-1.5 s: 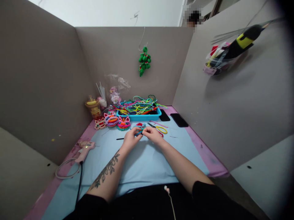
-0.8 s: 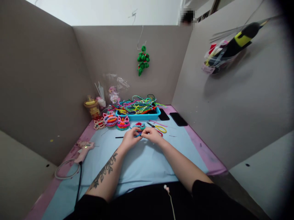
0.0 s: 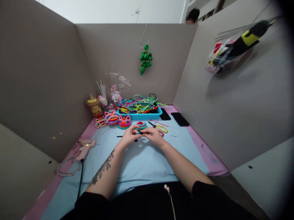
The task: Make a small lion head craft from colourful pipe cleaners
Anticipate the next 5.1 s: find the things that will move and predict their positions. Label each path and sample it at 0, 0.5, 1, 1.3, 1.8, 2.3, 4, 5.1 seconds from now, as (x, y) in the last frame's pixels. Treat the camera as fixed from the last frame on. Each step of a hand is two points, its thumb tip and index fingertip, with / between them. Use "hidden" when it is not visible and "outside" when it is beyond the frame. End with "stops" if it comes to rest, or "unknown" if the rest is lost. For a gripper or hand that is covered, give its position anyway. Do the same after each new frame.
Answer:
right hand: (149, 136)/(147, 134) (149, 136)/(146, 134) (150, 134)/(148, 133) (150, 133)/(149, 131) (150, 132)/(150, 129) (150, 131)/(149, 129) (150, 130)/(152, 130) (151, 130)/(152, 133)

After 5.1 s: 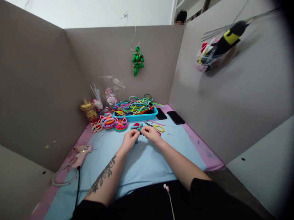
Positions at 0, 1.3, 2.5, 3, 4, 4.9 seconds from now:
blue pipe cleaner: (138, 138) (137, 136) (137, 134) (139, 134) (141, 144) (140, 128)
black pipe cleaner: hidden hidden (144, 142) (143, 142) (143, 148) (139, 136)
left hand: (146, 134)/(146, 137) (145, 133)/(145, 135) (142, 131)/(141, 134) (144, 135)/(143, 138) (147, 146)/(146, 148) (141, 134)/(142, 134)
right hand: (147, 132)/(148, 135) (147, 135)/(146, 131) (146, 133)/(145, 135) (147, 135)/(147, 136) (148, 146)/(149, 144) (151, 131)/(151, 131)

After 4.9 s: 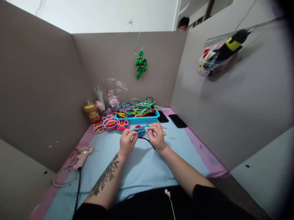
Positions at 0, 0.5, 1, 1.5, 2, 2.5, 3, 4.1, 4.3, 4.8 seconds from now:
blue pipe cleaner: (142, 130) (149, 132) (144, 128) (145, 127) (146, 127) (144, 131) stops
left hand: (143, 137)/(144, 136) (143, 143)/(149, 142) (144, 134)/(143, 136) (147, 136)/(146, 138) (147, 135)/(146, 138) (147, 137)/(145, 136) (146, 140)/(146, 139) (147, 138)/(147, 138) (149, 140)/(147, 135) (146, 136)/(144, 134)
right hand: (153, 134)/(153, 133) (151, 139)/(149, 142) (148, 134)/(149, 133) (148, 135)/(150, 135) (149, 137)/(148, 136) (147, 142)/(147, 136) (149, 139)/(150, 134) (149, 138)/(150, 138) (149, 136)/(151, 136) (148, 136)/(150, 135)

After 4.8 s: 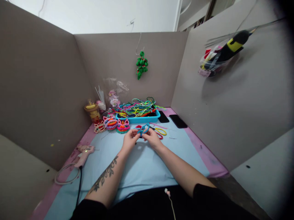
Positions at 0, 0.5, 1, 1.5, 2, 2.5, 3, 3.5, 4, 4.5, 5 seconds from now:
blue pipe cleaner: (144, 129) (144, 129) (149, 127) (148, 136) (143, 139) (145, 134) (137, 127) (133, 142) (114, 147) stops
left hand: (147, 136)/(145, 133) (146, 137)/(146, 137) (147, 135)/(147, 130) (147, 137)/(146, 136) (146, 134)/(147, 135) (154, 143)/(156, 144) (132, 130)/(133, 133) (134, 138)/(135, 134) (143, 137)/(144, 136) (144, 139)/(145, 139) (144, 139)/(145, 140)
right hand: (149, 136)/(151, 135) (150, 136)/(149, 132) (151, 134)/(150, 131) (151, 137)/(150, 137) (152, 135)/(153, 134) (154, 133)/(154, 132) (157, 130)/(159, 129) (150, 143)/(149, 141) (147, 141)/(147, 133) (150, 136)/(149, 137) (149, 137)/(148, 135)

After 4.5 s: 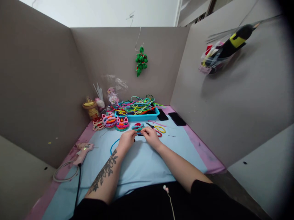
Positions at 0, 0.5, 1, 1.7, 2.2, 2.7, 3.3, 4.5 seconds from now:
small black pipe cleaner coil: (134, 141) (134, 141) (134, 141) (134, 141) (134, 141) (134, 141) (136, 136) (139, 133)
left hand: (143, 136)/(144, 137) (143, 136)/(144, 137) (145, 138)/(147, 137) (144, 137)/(146, 138) (145, 138)/(146, 137) (135, 133)/(137, 133) (137, 134)/(140, 133) (144, 137)/(145, 138)
right hand: (149, 133)/(148, 135) (148, 135)/(147, 133) (148, 135)/(148, 136) (150, 133)/(149, 136) (150, 132)/(150, 134) (142, 139)/(141, 140) (143, 139)/(142, 138) (147, 137)/(145, 133)

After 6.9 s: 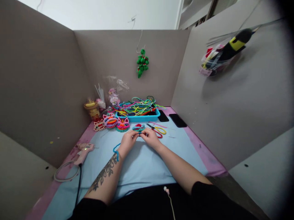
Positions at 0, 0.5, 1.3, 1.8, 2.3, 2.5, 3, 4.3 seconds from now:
blue pipe cleaner: (115, 149) (112, 142) (110, 146) (110, 149) (113, 149) (117, 151) stops
right hand: (148, 136)/(148, 138) (149, 137)/(146, 134) (147, 137)/(145, 133) (148, 136)/(145, 133) (150, 134)/(147, 132) (149, 136)/(146, 135) (149, 136)/(148, 138) (150, 132)/(150, 135)

